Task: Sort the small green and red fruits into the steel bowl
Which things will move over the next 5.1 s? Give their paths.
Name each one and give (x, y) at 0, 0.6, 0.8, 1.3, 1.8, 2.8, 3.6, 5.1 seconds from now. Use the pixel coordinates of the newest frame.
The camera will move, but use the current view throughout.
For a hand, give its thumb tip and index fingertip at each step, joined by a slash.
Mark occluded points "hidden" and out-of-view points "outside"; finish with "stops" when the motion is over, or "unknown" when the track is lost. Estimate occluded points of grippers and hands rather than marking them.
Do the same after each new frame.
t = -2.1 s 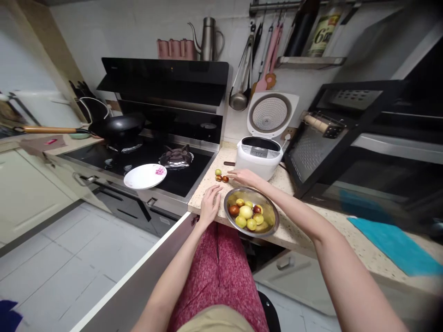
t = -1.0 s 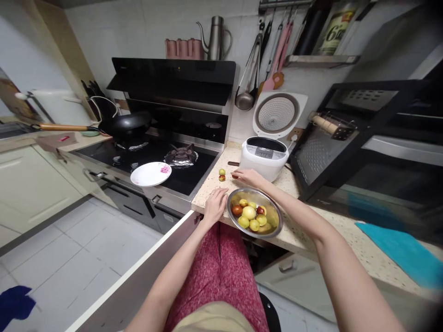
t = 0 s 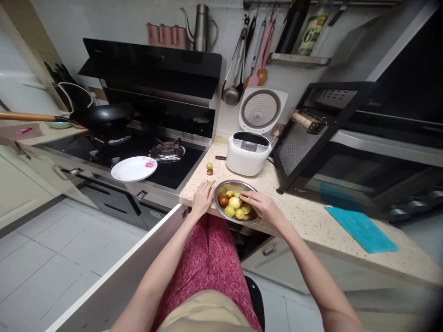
small red and green fruit: (210, 172) (210, 171) (211, 171) (211, 170) (226, 180) (230, 186) stops
small green fruit: (209, 166) (209, 166) (209, 166) (209, 166) (209, 166) (210, 166) (218, 169) (225, 191)
left hand: (214, 188)/(216, 182) (211, 177)/(214, 168) (211, 175)/(216, 170) (212, 174)/(216, 170) (224, 182)/(227, 177) (212, 168)/(212, 159) (219, 171)/(221, 167) (226, 186)/(229, 178)
right hand: (249, 202)/(239, 198) (238, 225)/(234, 216) (240, 226)/(236, 216) (241, 225)/(235, 218) (240, 224)/(234, 217) (240, 225)/(234, 217) (240, 225)/(234, 218) (239, 220)/(234, 214)

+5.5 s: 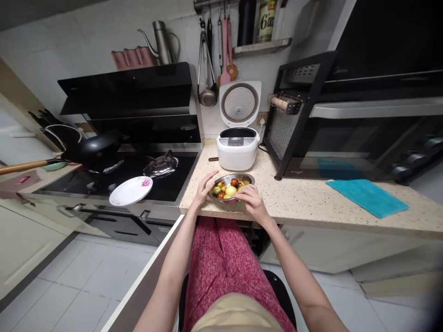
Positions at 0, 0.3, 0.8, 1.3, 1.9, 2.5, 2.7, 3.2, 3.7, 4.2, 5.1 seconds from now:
steel bowl: (232, 187) (224, 186) (221, 181) (217, 175) (223, 176) (239, 191) (242, 194) (249, 193) (246, 198) stops
large pale yellow fruit: (230, 191) hidden hidden hidden hidden (233, 176) (233, 176) (233, 176) (233, 176) hidden hidden
large dark red fruit: (221, 196) hidden hidden hidden hidden hidden hidden hidden hidden hidden (215, 184)
small red-brown fruit: (235, 183) (224, 177) hidden hidden hidden hidden hidden hidden hidden hidden hidden
left hand: (215, 183)/(218, 173) (215, 180)/(217, 170) (217, 173)/(221, 171) (215, 172)/(217, 168) (219, 177)/(220, 173) (220, 179)/(221, 174) (219, 179)/(220, 173) (243, 203)/(253, 197) (244, 196)/(247, 197) (204, 180)/(210, 175) (202, 192)/(195, 180)
right hand: (243, 197)/(230, 198) (231, 182)/(221, 186) (228, 171)/(220, 176) (219, 161)/(213, 166) (227, 161)/(222, 166) (254, 190)/(241, 192) (258, 198)/(243, 198) (259, 202)/(243, 200) (257, 217)/(242, 213) (254, 219)/(241, 215) (263, 199)/(256, 195)

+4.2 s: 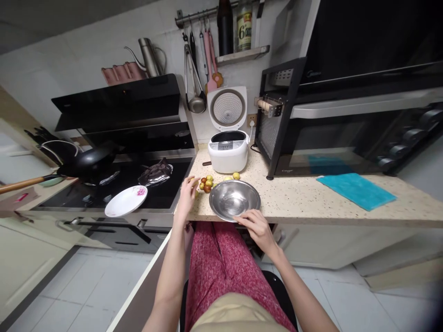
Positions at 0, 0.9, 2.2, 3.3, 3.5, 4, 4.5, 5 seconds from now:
mottled red and yellow fruit: hidden hidden (222, 210) (251, 202) stops
yellow-green fruit: hidden (192, 194) (192, 194) (192, 194) (192, 194) (193, 195) (205, 198) (221, 203)
left hand: (197, 185)/(202, 180) (196, 197)/(189, 185) (223, 211)/(223, 206) (205, 204)/(203, 195) (198, 203)/(193, 192) (194, 197)/(195, 189) (206, 202)/(206, 193) (222, 205)/(226, 198)
right hand: (245, 221)/(232, 217) (253, 201)/(246, 197) (241, 226)/(234, 220) stops

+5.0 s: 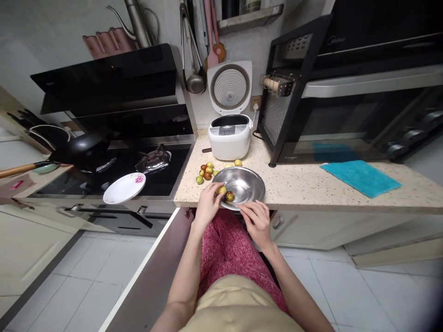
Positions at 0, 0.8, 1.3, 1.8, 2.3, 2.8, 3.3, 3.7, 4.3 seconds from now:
steel bowl: (238, 188) (242, 189) stops
yellow-green fruit: (221, 190) (229, 194) (233, 199) stops
large pale yellow fruit: hidden (230, 167) (230, 167) (230, 164) (225, 161) (232, 184) stops
left hand: (223, 193)/(227, 185) (236, 193)/(237, 185) (216, 174)/(221, 166) (229, 170)/(238, 165) (231, 165)/(232, 154) (237, 187)/(240, 180) (237, 187)/(243, 181) (234, 172)/(240, 166) (237, 166)/(245, 163)
right hand: (243, 211)/(236, 206) (252, 210)/(243, 207) (257, 211)/(250, 211) (257, 212)/(249, 209) (257, 212)/(248, 209) stops

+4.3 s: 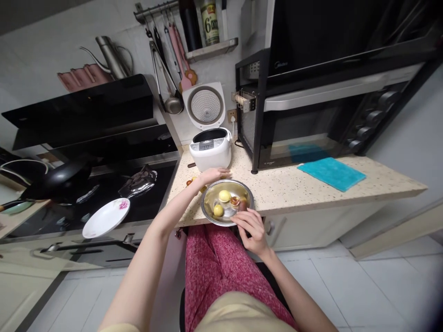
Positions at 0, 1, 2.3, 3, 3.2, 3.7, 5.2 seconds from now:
steel bowl: (228, 202) (229, 201) (223, 203) (219, 207) (219, 206) (218, 207) (213, 211)
yellow fruit: (224, 173) (216, 196) (197, 217) stops
round green fruit: (185, 196) (185, 196) (186, 197) (186, 205) (198, 212) (205, 214) (215, 221)
left hand: (220, 178)/(228, 174) (218, 200)/(223, 196) (189, 199)/(186, 188) (188, 208)/(185, 200) (200, 216)/(197, 207) (205, 219)/(205, 208) (194, 199)/(196, 187)
right hand: (241, 224)/(230, 219) (237, 223)/(229, 221) (236, 223)/(228, 224) (231, 226)/(223, 227) (231, 228)/(223, 229) (227, 233)/(221, 227) (224, 232)/(219, 232)

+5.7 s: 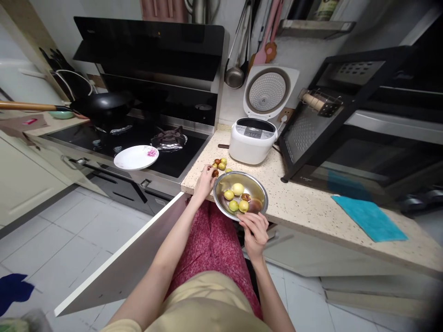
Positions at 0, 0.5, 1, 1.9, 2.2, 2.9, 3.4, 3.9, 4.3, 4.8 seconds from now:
large dark red fruit: (215, 173) (216, 174) (228, 191) (233, 202) stops
small red and green fruit: (216, 166) (216, 166) (216, 166) (216, 166) (217, 166) (225, 167) (233, 186) stops
left hand: (215, 177)/(219, 170) (217, 177)/(216, 172) (225, 194)/(229, 189) (215, 170)/(217, 160) (217, 171)/(221, 163) (222, 170)/(227, 165) (224, 175)/(231, 172) (221, 170)/(228, 161) (226, 179)/(236, 171) (223, 175)/(230, 170)
right hand: (242, 220)/(238, 218) (242, 220)/(238, 217) (241, 220)/(237, 217) (242, 221)/(237, 217) (242, 221)/(237, 218) (241, 221)/(236, 218) (242, 219)/(237, 216) (247, 219)/(241, 216) (250, 220)/(245, 218) (252, 221)/(247, 219)

